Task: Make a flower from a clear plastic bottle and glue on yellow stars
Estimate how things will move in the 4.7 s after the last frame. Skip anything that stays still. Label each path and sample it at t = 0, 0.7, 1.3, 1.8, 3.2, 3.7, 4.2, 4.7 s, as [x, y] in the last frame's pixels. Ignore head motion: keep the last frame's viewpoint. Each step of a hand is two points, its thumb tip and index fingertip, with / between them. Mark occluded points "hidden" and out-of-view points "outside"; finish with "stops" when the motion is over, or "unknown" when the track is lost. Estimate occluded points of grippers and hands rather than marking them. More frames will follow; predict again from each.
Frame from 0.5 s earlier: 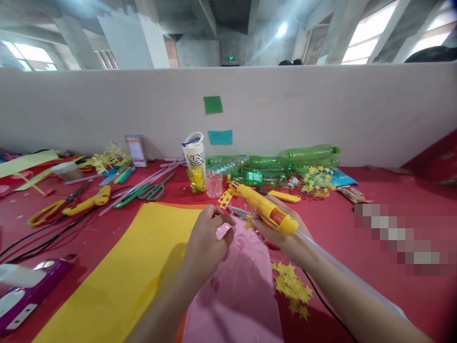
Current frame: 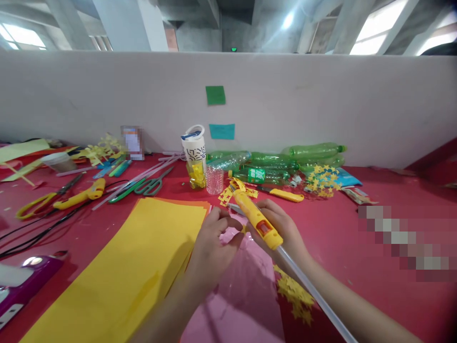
yellow hot glue gun: [257, 219] [264, 236] [260, 237] [260, 237] [330, 214] [332, 213] [327, 210] [298, 221]
clear plastic bottle flower: [239, 238] [237, 242] [235, 240] [236, 240] [252, 248] stops
left hand: [239, 234]/[244, 232] [243, 232]/[243, 233] [242, 232]/[242, 234] [244, 233]/[241, 235] [234, 221]/[234, 235] [226, 224]/[228, 222] [232, 232]/[236, 219] [236, 232]/[238, 232]
right hand: [250, 228]/[253, 228] [253, 235]/[253, 234] [250, 241]/[252, 240] [251, 242]/[251, 240] [302, 217]/[299, 214] [305, 216]/[305, 218] [304, 217]/[299, 216] [280, 228]/[280, 230]

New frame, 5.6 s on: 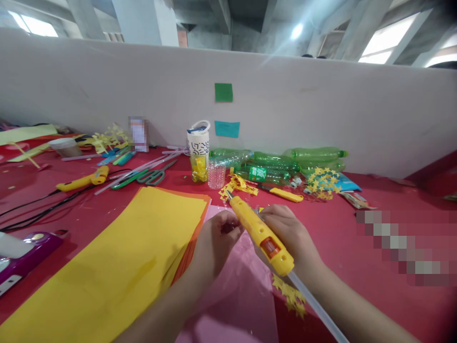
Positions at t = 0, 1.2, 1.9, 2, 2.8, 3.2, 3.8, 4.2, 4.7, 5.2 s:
yellow hot glue gun: [259, 233] [290, 212] [339, 217] [343, 220] [338, 228] [334, 228] [329, 229] [331, 229] [333, 229] [353, 219]
clear plastic bottle flower: [241, 237] [249, 241] [253, 239] [253, 240] [260, 241] [260, 241] [259, 240] [255, 235] [260, 237] [275, 247]
yellow paper star: hidden [240, 220] [246, 221] [243, 222] [258, 223] [258, 223] [251, 222] [246, 218] [253, 222] [253, 221]
left hand: [243, 228]/[241, 230] [233, 229]/[235, 224] [229, 227]/[231, 220] [229, 225]/[228, 224] [211, 203]/[213, 222] [235, 221]/[241, 213] [240, 227]/[245, 215] [238, 224]/[237, 226] [237, 226]/[238, 229] [302, 284]/[312, 271]
right hand: [253, 240]/[258, 243] [278, 222]/[282, 231] [312, 222]/[305, 215] [314, 223]/[307, 217] [316, 228]/[310, 228] [312, 231]/[305, 228] [310, 233]/[302, 228] [311, 234]/[302, 226] [313, 232]/[306, 231] [335, 227]/[317, 231]

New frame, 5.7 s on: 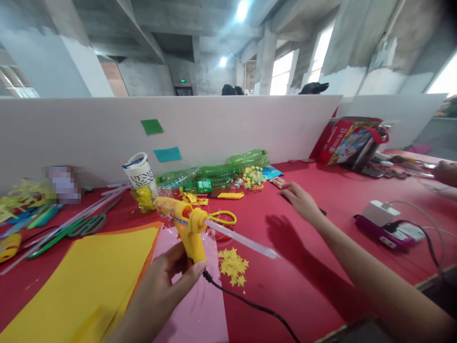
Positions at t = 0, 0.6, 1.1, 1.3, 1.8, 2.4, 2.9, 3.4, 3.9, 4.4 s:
yellow hot glue gun: [184, 219] [189, 222] [227, 223] [239, 210] [254, 200] [250, 204] [253, 202] [247, 219] [217, 259] [215, 242]
left hand: [206, 261]/[206, 262] [207, 263]/[207, 261] [227, 267]/[230, 268] [234, 268]/[235, 261] [241, 279]/[250, 284] [247, 271]/[253, 273] [244, 244]/[249, 243] [223, 237]/[222, 239] [200, 258]/[203, 266] [192, 256]/[194, 268]
right hand: [279, 192]/[277, 188] [299, 181]/[300, 176] [213, 274]/[205, 248] [225, 235]/[219, 225] [244, 212]/[244, 209] [242, 217]/[241, 214] [241, 219]/[241, 216] [230, 237]/[232, 235] [206, 257]/[209, 258] [199, 248]/[199, 250]

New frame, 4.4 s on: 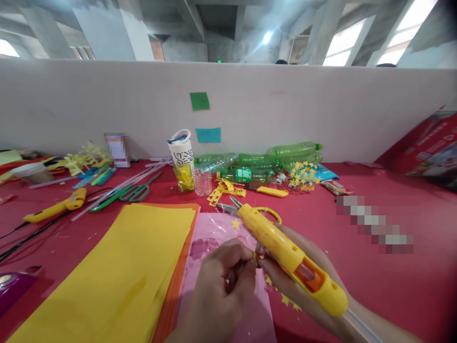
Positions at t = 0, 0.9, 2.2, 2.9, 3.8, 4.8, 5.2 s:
yellow hot glue gun: [289, 255] [300, 254] [291, 258] [277, 255] [295, 215] [265, 229] [262, 229]
clear plastic bottle flower: [241, 235] [241, 235] [241, 235] hidden [242, 238] [244, 246] [244, 246]
yellow paper star: [255, 257] [227, 227] [225, 228] [244, 251] hidden [251, 239] [254, 240]
left hand: [251, 261]/[254, 278] [222, 237]/[225, 244] [221, 237]/[227, 240] [239, 249]/[237, 270] [246, 243]/[244, 236] [245, 243]/[249, 241] [245, 244]/[250, 244]
right hand: [263, 255]/[266, 259] [284, 274]/[284, 274] [276, 278]/[274, 240] [258, 252]/[254, 247] [274, 221]/[271, 224] [259, 236]/[261, 238] [257, 236]/[263, 237]

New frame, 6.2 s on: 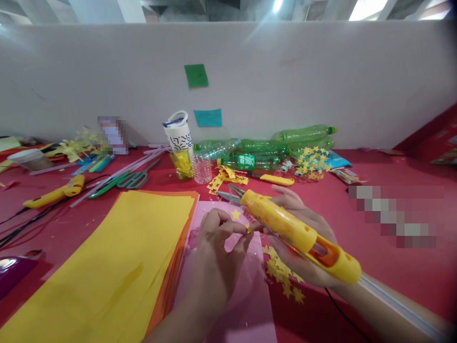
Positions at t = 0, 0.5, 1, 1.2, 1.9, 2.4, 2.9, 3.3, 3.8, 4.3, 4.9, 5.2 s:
yellow hot glue gun: [296, 232] [311, 216] [326, 209] [304, 215] [274, 244] [272, 246] [285, 250] [315, 231] [332, 197] [296, 177] stops
yellow paper star: [249, 230] [249, 224] hidden hidden hidden hidden [249, 227] [250, 222] [253, 217] [266, 222] stops
left hand: [247, 233]/[248, 235] [244, 231]/[247, 229] [242, 234]/[243, 234] [240, 232]/[240, 229] [245, 236]/[250, 233] [245, 234]/[251, 234] [244, 231]/[249, 234] [245, 232]/[247, 231] [239, 231]/[239, 235] [213, 202]/[212, 188] [211, 229]/[210, 224] [224, 210]/[228, 199]
right hand: [269, 233]/[260, 236] [279, 223]/[270, 215] [282, 215]/[279, 219] [275, 219]/[270, 222] [262, 232]/[261, 231] [262, 236]/[261, 232] [266, 239]/[264, 234] [281, 215]/[276, 213] [290, 202]/[290, 199] [282, 195]/[284, 194] [281, 194]/[277, 188] unknown

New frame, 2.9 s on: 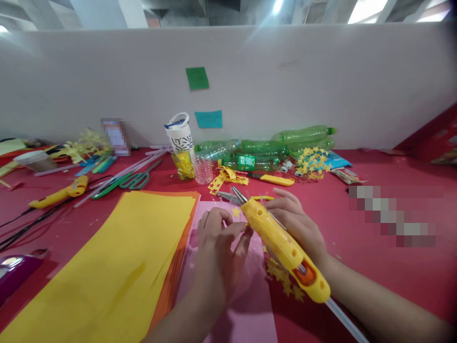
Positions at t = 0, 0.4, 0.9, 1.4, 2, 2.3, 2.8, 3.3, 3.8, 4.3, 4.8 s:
yellow hot glue gun: [284, 248] [313, 229] [329, 196] [294, 177] [291, 177] [293, 176] [296, 174] [295, 175] [296, 172] [323, 195] [319, 203]
clear plastic bottle flower: [244, 235] [247, 231] [248, 231] [248, 231] [248, 231] [248, 231] [239, 228] [238, 225] [233, 223] [235, 215] [234, 227]
yellow paper star: [248, 225] [250, 221] [253, 214] [265, 219] stops
left hand: [244, 229]/[249, 232] [245, 231]/[248, 229] [239, 229]/[239, 234] [214, 202]/[213, 188] [212, 227]/[211, 222] [224, 209]/[229, 199] [218, 229]/[219, 229] [220, 233]/[218, 233] [219, 234]/[212, 234] [260, 248]/[265, 235] [283, 280]/[293, 279]
right hand: [266, 237]/[264, 232] [280, 214]/[275, 211] [289, 201]/[289, 198] [281, 194]/[283, 194] [281, 194]/[276, 188] unknown

